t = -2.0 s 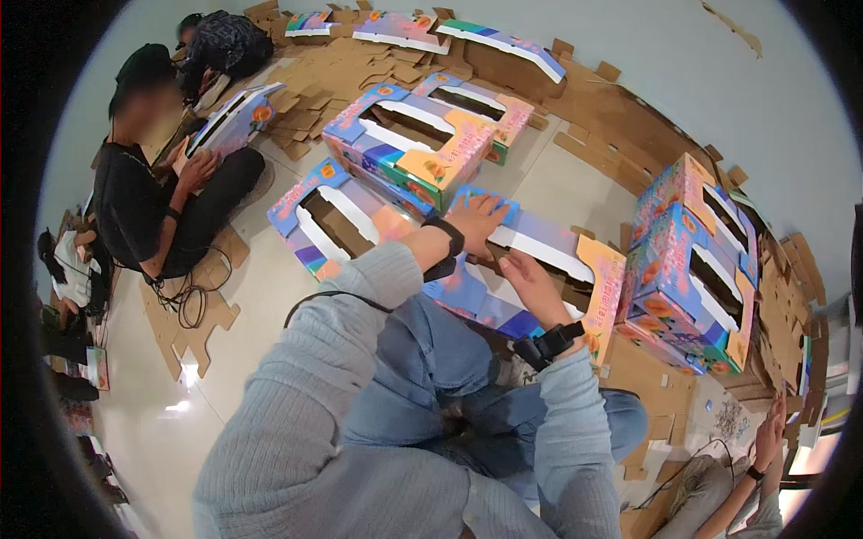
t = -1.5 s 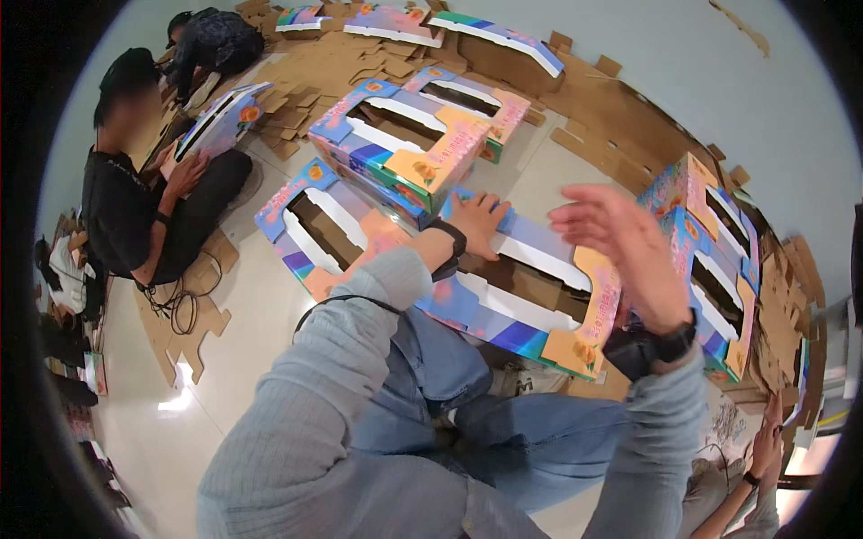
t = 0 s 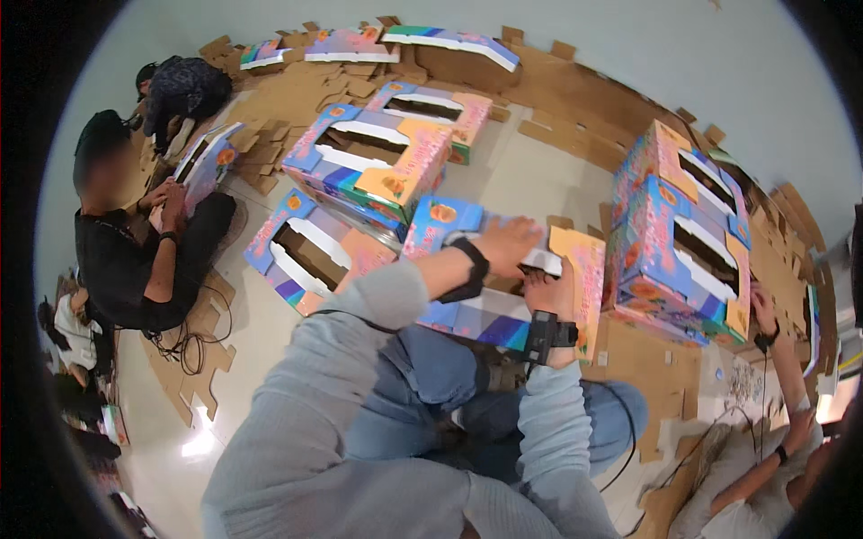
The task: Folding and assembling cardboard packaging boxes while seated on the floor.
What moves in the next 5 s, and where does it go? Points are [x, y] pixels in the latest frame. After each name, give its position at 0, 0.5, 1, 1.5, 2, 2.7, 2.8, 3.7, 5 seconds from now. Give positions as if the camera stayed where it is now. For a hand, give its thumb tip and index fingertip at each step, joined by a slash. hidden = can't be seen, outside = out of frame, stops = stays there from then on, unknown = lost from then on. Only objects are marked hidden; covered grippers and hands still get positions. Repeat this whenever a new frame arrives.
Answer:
left hand: [517, 277]/[538, 233] [537, 281]/[552, 234] [549, 271]/[539, 250] [526, 315]/[508, 302] [476, 264]/[471, 260] [462, 219]/[478, 227] [460, 218]/[478, 224] [461, 220]/[479, 227] [453, 307]/[475, 267]
right hand: [560, 260]/[544, 257] [579, 251]/[554, 243] [572, 249]/[543, 242] [502, 247]/[496, 259] [490, 267]/[492, 265] [483, 252]/[484, 227] [480, 251]/[482, 222] [482, 248]/[481, 225] [500, 360]/[519, 294]

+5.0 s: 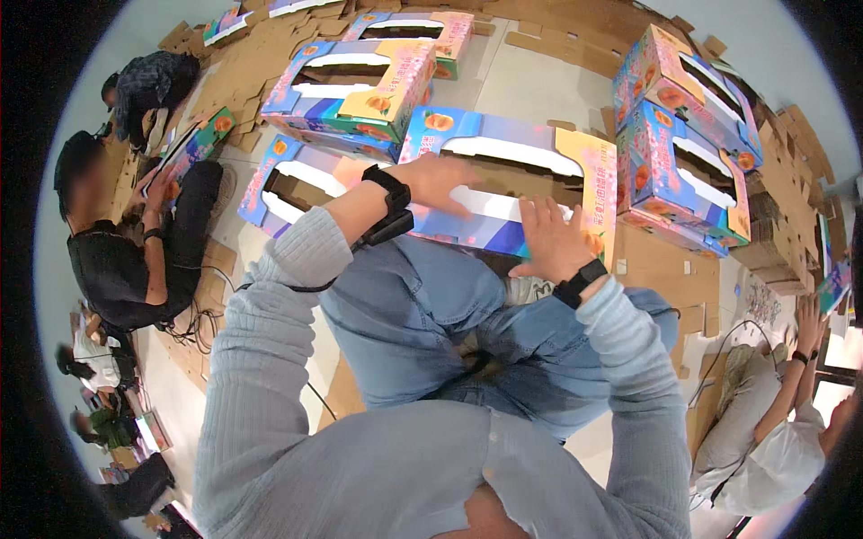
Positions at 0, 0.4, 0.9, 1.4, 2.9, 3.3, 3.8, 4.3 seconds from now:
colorful peach-print cardboard box with blue and orange ends: [510, 182] [508, 192] [503, 190] [547, 157] [506, 179] [506, 179] [506, 179] hidden
colorful peach-print cardboard box with blue and pink ends: [302, 190] [302, 190] [302, 190] [302, 190] [310, 195] [296, 191] [333, 98] [515, 164]
left hand: [459, 219]/[477, 174] [493, 168]/[505, 123] [491, 168]/[500, 122] [433, 126]/[425, 74] [323, 253]/[327, 219] [306, 254]/[304, 213] [385, 192]/[371, 126] [584, 242]/[587, 186]
right hand: [516, 271]/[528, 198] [502, 261]/[512, 199] [502, 230]/[506, 199] [544, 241]/[561, 174] [652, 235]/[656, 181] [624, 238]/[631, 186] [605, 239]/[608, 199] [619, 195]/[619, 164]

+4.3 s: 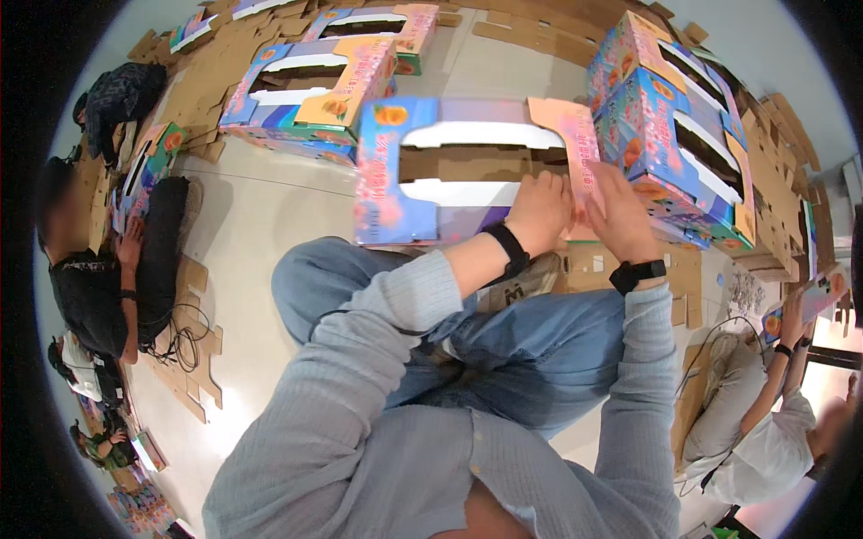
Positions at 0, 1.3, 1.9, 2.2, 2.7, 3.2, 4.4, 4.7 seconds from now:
colorful peach-print cardboard box with blue and pink ends: [479, 167] [488, 175] [481, 182] [482, 182] [479, 182] [470, 179] [475, 184] [474, 188]
left hand: [557, 244]/[559, 185] [447, 247]/[466, 183] [440, 197]/[444, 142] [437, 174]/[439, 116] [448, 162]/[444, 115] [526, 152]/[529, 129] [498, 178]/[512, 138] [402, 182]/[398, 137]
right hand: [593, 196]/[593, 163] [548, 241]/[548, 184] [480, 258]/[486, 187] [475, 258]/[479, 195] [469, 258]/[473, 197] [462, 255]/[464, 200] [469, 264]/[485, 203] [552, 218]/[559, 186]

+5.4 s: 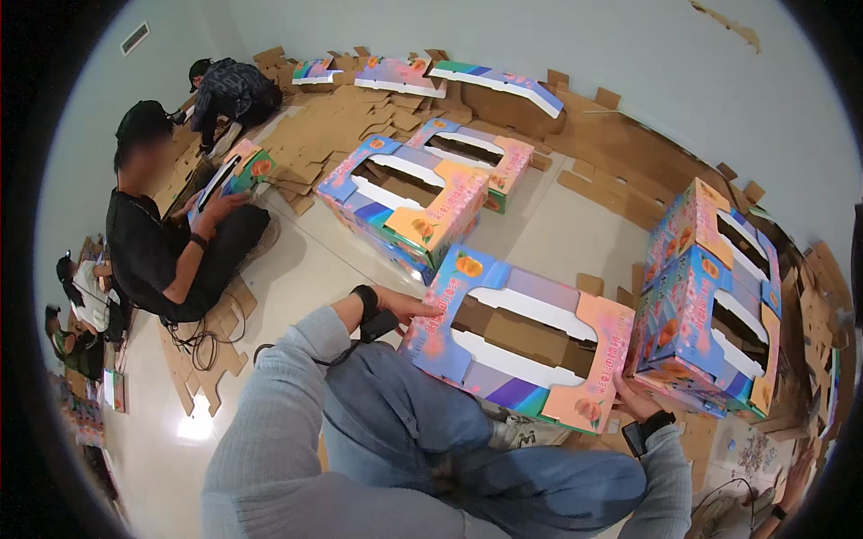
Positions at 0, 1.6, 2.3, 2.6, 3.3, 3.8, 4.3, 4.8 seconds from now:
left hand: [440, 310]/[440, 319] [524, 400]/[526, 371] [537, 406]/[547, 353] [525, 407]/[545, 353] [451, 373]/[473, 326] [459, 373]/[475, 326] [511, 320]/[528, 273] [514, 311]/[535, 269]
right hand: [617, 375]/[605, 378] [587, 411]/[603, 383] [550, 410]/[571, 370] [553, 411]/[573, 376] [556, 409]/[570, 365] [554, 398]/[577, 369] [495, 400]/[522, 344] [495, 403]/[516, 352]

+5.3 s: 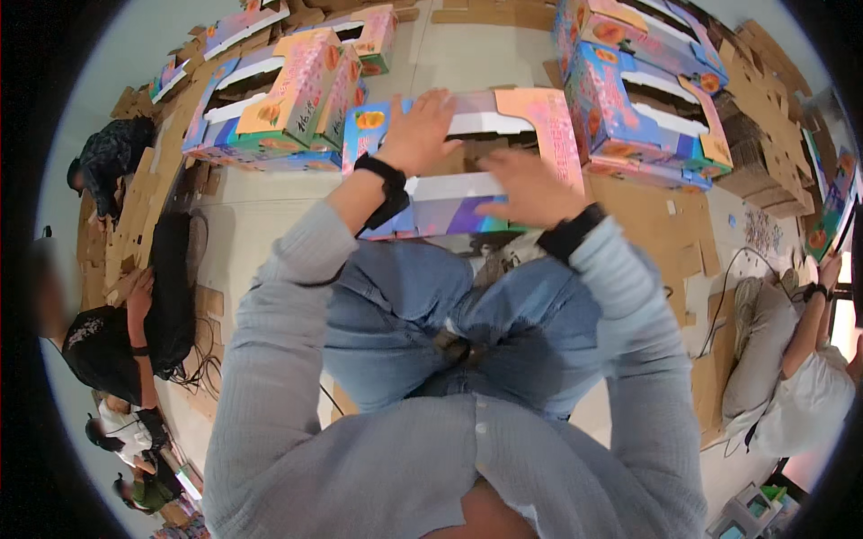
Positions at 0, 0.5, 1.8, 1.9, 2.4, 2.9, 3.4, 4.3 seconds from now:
left hand: [452, 150]/[449, 103] [522, 160]/[506, 143] [513, 109]/[539, 119] [514, 109]/[540, 121] [511, 113]/[517, 116] [510, 111]/[525, 123] [513, 106]/[525, 116] [511, 110]/[520, 125]
right hand: [484, 212]/[488, 162] [553, 164]/[571, 150] [540, 187]/[575, 157] [540, 188]/[575, 157] [540, 190]/[579, 148] [538, 185]/[575, 151] [540, 190]/[577, 151] [538, 184]/[569, 156]

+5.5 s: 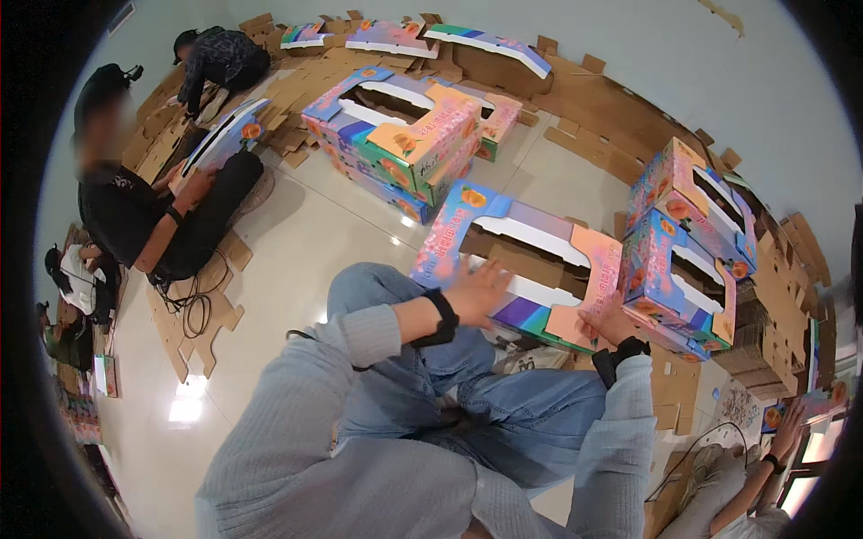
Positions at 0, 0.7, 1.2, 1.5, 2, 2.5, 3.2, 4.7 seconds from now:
left hand: [488, 326]/[507, 273] [457, 308]/[487, 256] [455, 309]/[483, 260] [456, 309]/[482, 259] [462, 304]/[487, 264] [470, 301]/[475, 286] [471, 302]/[467, 297] [452, 250]/[447, 251]
right hand: [582, 311]/[607, 300] [542, 334]/[562, 284] [541, 339]/[565, 291] [539, 338]/[566, 288] [544, 340]/[562, 289] [540, 344]/[555, 300] [539, 345]/[552, 301] [586, 305]/[582, 330]

